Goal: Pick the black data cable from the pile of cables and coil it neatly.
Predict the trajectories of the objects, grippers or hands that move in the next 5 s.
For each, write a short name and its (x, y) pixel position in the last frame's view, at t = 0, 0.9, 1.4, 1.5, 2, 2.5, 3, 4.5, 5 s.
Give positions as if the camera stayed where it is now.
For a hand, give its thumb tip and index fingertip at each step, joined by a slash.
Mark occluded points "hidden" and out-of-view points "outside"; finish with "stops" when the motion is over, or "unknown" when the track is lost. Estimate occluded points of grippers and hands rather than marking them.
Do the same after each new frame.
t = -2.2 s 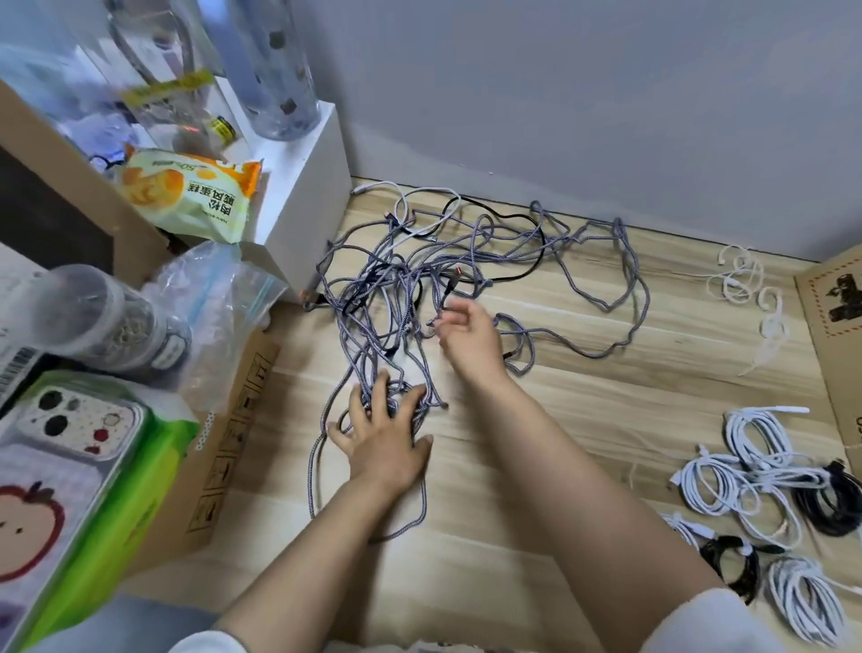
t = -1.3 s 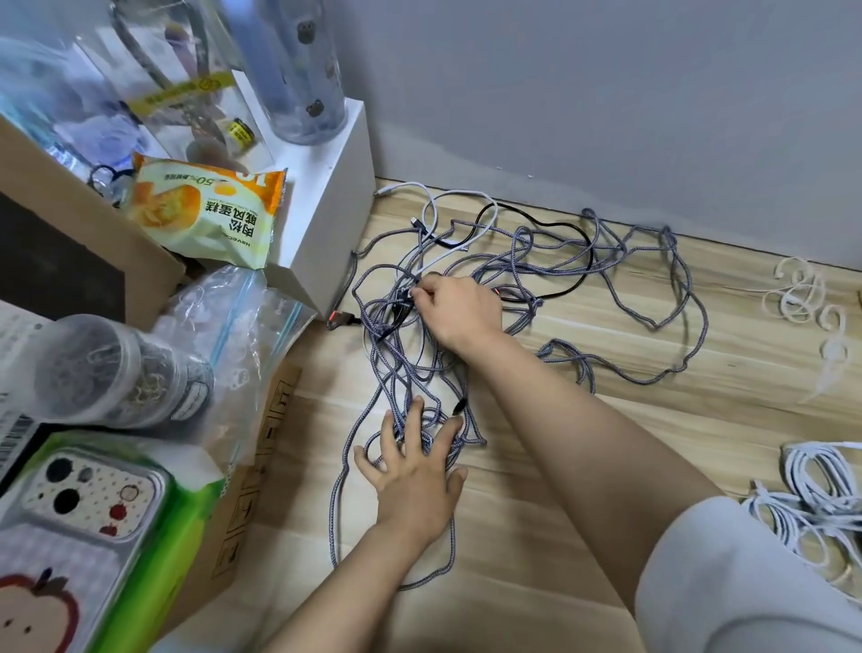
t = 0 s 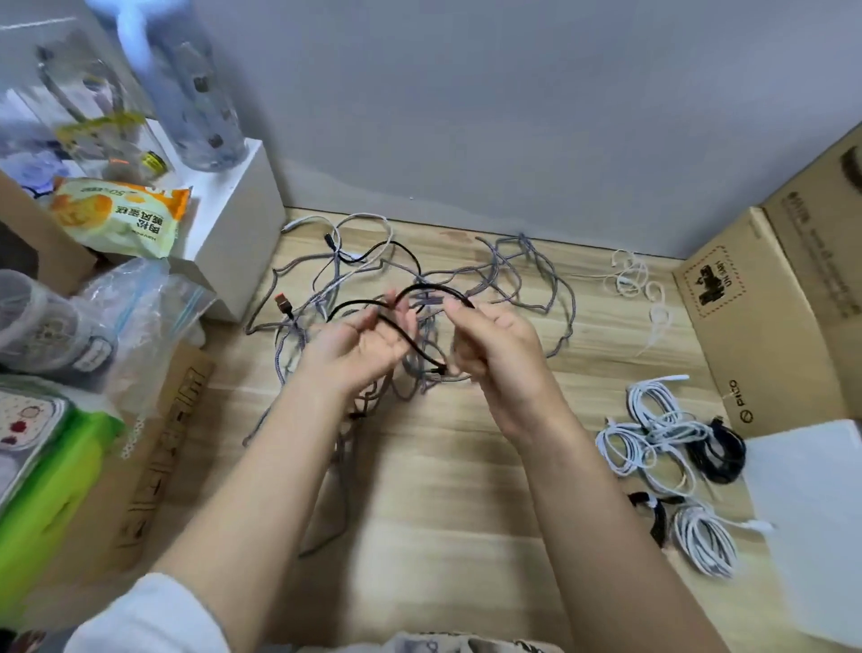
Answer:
black data cable: (411, 299) (469, 299) (546, 337) (543, 339) (597, 302) (561, 361) (563, 432) (542, 440) (542, 438)
left hand: (397, 307)/(402, 298) (454, 319)/(473, 315) (445, 329)/(430, 314) (451, 340)/(404, 289) (405, 402)/(415, 423) (425, 402)/(437, 402) (450, 372)/(467, 380) (463, 331)/(510, 314) (488, 391)/(527, 411)
right hand: (440, 305)/(466, 338) (446, 349)/(445, 328) (535, 325)/(523, 359) (534, 332)/(523, 367) (650, 293)/(637, 337) (574, 340)/(581, 392) (491, 445)/(514, 432) (469, 422)/(463, 418) (479, 420)/(529, 449)

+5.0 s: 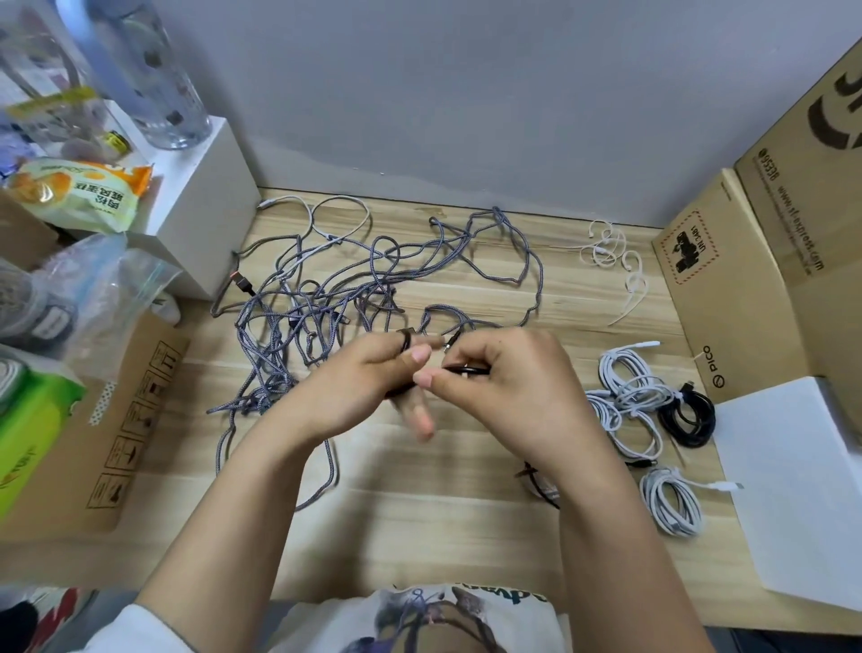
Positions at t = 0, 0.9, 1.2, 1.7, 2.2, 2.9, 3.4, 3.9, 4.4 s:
black data cable: (431, 370) (395, 344) (398, 353) (430, 373) (378, 327) (419, 378) (432, 324) (451, 309) (436, 382)
left hand: (427, 347)/(463, 365) (405, 293)/(429, 266) (427, 337)/(431, 349) (419, 340)/(466, 395) (390, 286)/(445, 274) (439, 308)/(429, 422) (476, 277)/(551, 270) (497, 299)/(500, 315) (466, 335)/(500, 444)
right hand: (408, 371)/(451, 395) (395, 372)/(419, 404) (376, 390)/(393, 379) (413, 344)/(405, 331) (396, 366)/(391, 398) (382, 399)/(441, 373) (453, 343)/(431, 353) (434, 371)/(443, 375) (470, 341)/(475, 347)

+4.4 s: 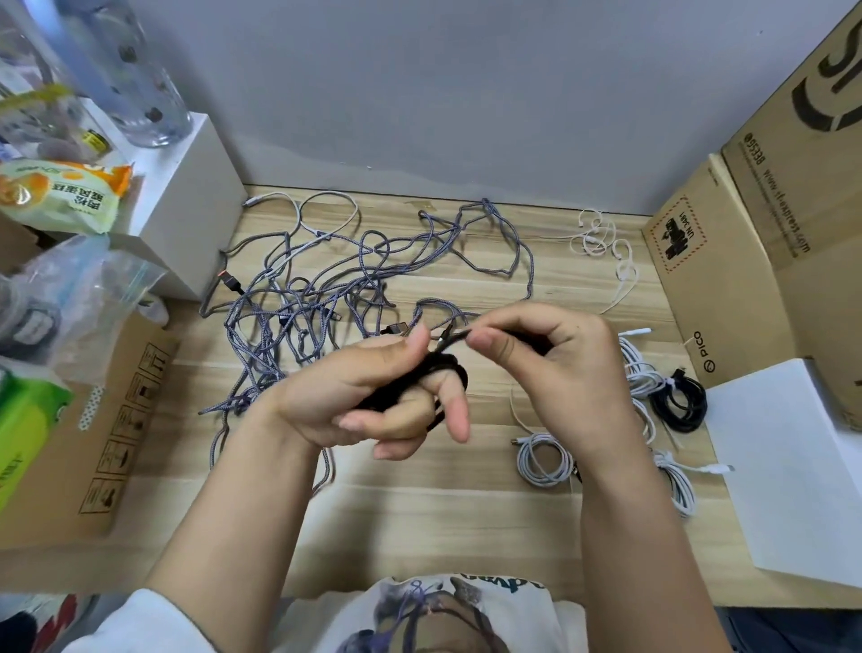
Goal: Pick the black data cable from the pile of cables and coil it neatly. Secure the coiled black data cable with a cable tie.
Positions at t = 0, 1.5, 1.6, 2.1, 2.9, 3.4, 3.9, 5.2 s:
black data cable: (424, 374) (446, 381) (454, 370) (493, 302) (519, 267) (506, 267) (482, 280) (458, 330)
white plastic cable tie: (626, 272) (626, 272) (626, 272) (626, 272) (626, 272) (613, 267) (584, 221) (549, 411)
left hand: (453, 325)/(490, 434) (501, 336)/(457, 413) (506, 316)/(465, 395) (505, 240)/(492, 329) (507, 253)/(511, 274) (495, 253)/(500, 274) (477, 264)/(486, 297) (436, 299)/(437, 337)
right hand: (458, 332)/(463, 338) (491, 319)/(443, 408) (490, 312)/(451, 407) (503, 252)/(488, 319) (568, 211)/(570, 210) (601, 259)/(603, 255) (584, 205)/(590, 181) (492, 318)/(481, 344)

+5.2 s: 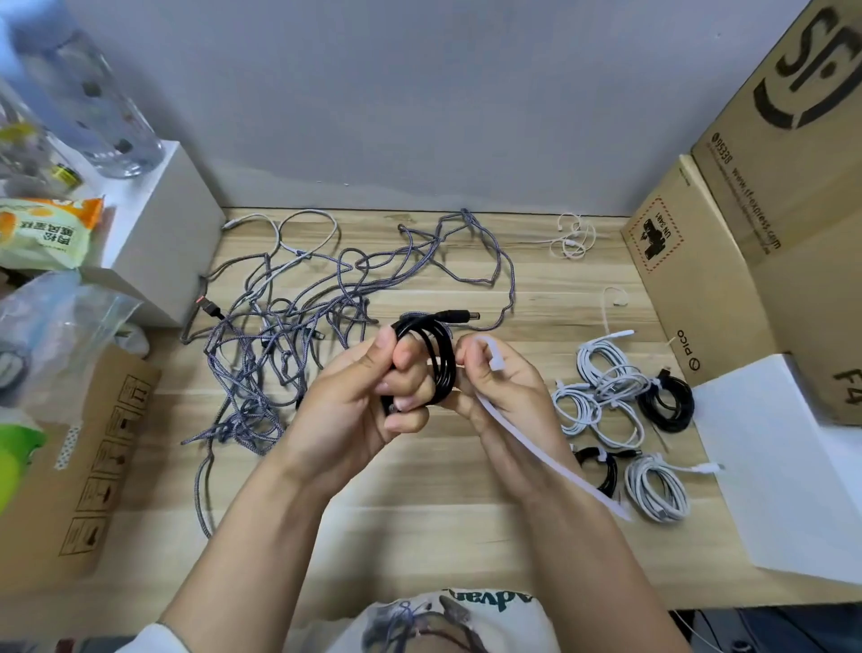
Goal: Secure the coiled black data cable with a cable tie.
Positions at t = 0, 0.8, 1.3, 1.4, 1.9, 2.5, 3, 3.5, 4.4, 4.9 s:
black data cable: (424, 353) (439, 359) (431, 354) (431, 355) (432, 364) (412, 354) (410, 355) (410, 359) (440, 397) (442, 405)
white plastic cable tie: (519, 431) (425, 336) (493, 343) (479, 336) (476, 311) (439, 366) (440, 365) (439, 366) (447, 381) (469, 365)
left hand: (400, 324)/(404, 361) (452, 369)/(458, 341) (434, 353)/(448, 348) (441, 348)/(450, 342) (442, 354)/(456, 360) (428, 340)/(437, 341) (428, 343)/(443, 339) (423, 347)/(431, 350) (444, 370)/(455, 363) (442, 370)/(460, 385)
right hand: (458, 339)/(453, 363) (427, 372)/(435, 385) (423, 375)/(441, 392) (418, 377)/(431, 392) (476, 327)/(451, 338) (456, 365)/(476, 420) (454, 378)/(471, 429) (454, 378)/(470, 430) (450, 335)/(442, 350) (538, 293)/(523, 308)

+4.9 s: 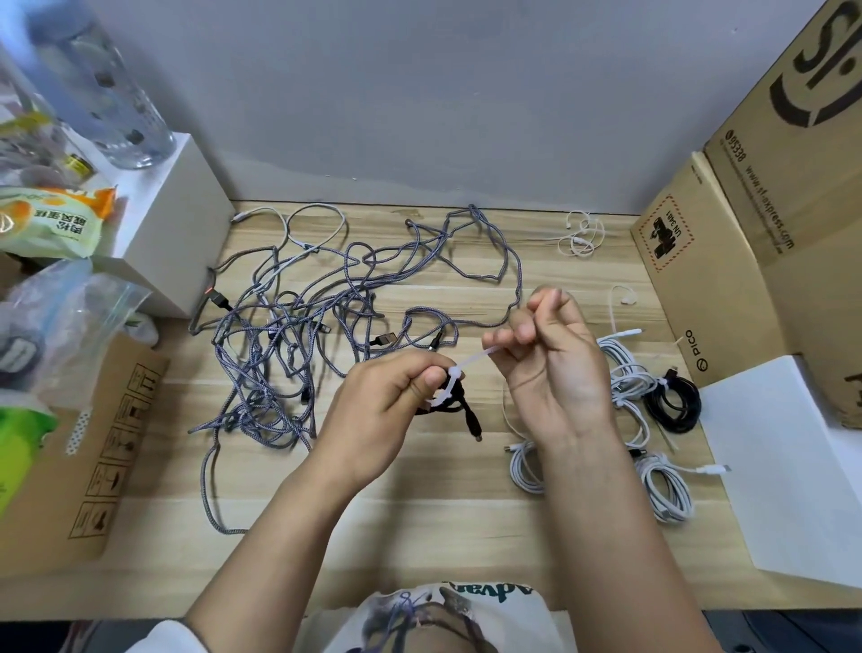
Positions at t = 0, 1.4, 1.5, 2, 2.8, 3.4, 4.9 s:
black data cable: (446, 399) (443, 379) (431, 369) (440, 378) (449, 396) (447, 369) (437, 410)
white plastic cable tie: (474, 358) (477, 341) (452, 347) (495, 287) (496, 291) (486, 353) (446, 407)
left hand: (447, 364)/(464, 378) (452, 346)/(429, 370) (439, 339)/(425, 363) (439, 326)/(449, 345) (456, 342)/(449, 382) (456, 330)/(471, 364) (475, 441)/(444, 435)
right hand: (545, 287)/(529, 302) (521, 279)/(502, 308) (497, 293)/(483, 320) (494, 300)/(459, 303) (489, 313)/(474, 333) (587, 289)/(562, 336) (445, 399)/(460, 383)

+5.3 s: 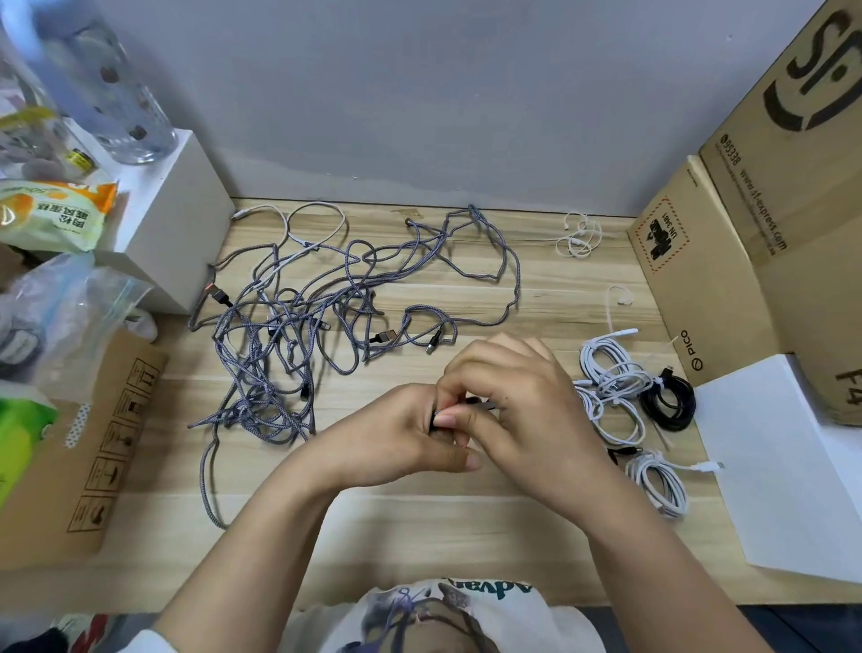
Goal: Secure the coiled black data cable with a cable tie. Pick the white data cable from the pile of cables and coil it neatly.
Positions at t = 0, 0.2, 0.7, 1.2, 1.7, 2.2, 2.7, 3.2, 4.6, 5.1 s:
black data cable: (442, 412) (451, 416) (470, 425) (510, 391) (526, 358) (527, 359) (533, 352) stops
white plastic cable tie: (435, 415) (442, 413) (458, 408) (511, 367) (523, 341) stops
white data cable: (296, 241) (296, 241) (296, 241) (296, 241) (296, 241) (296, 241) (296, 241) (296, 241) (376, 316) (408, 284)
right hand: (426, 402)/(435, 407) (360, 411)/(370, 423) (459, 417)/(446, 403) (517, 377)/(517, 355) (528, 348)/(523, 335) (530, 346)/(528, 330) (400, 284)/(395, 268) (258, 285)/(274, 260) (390, 339)/(384, 398) (391, 315)/(383, 331)

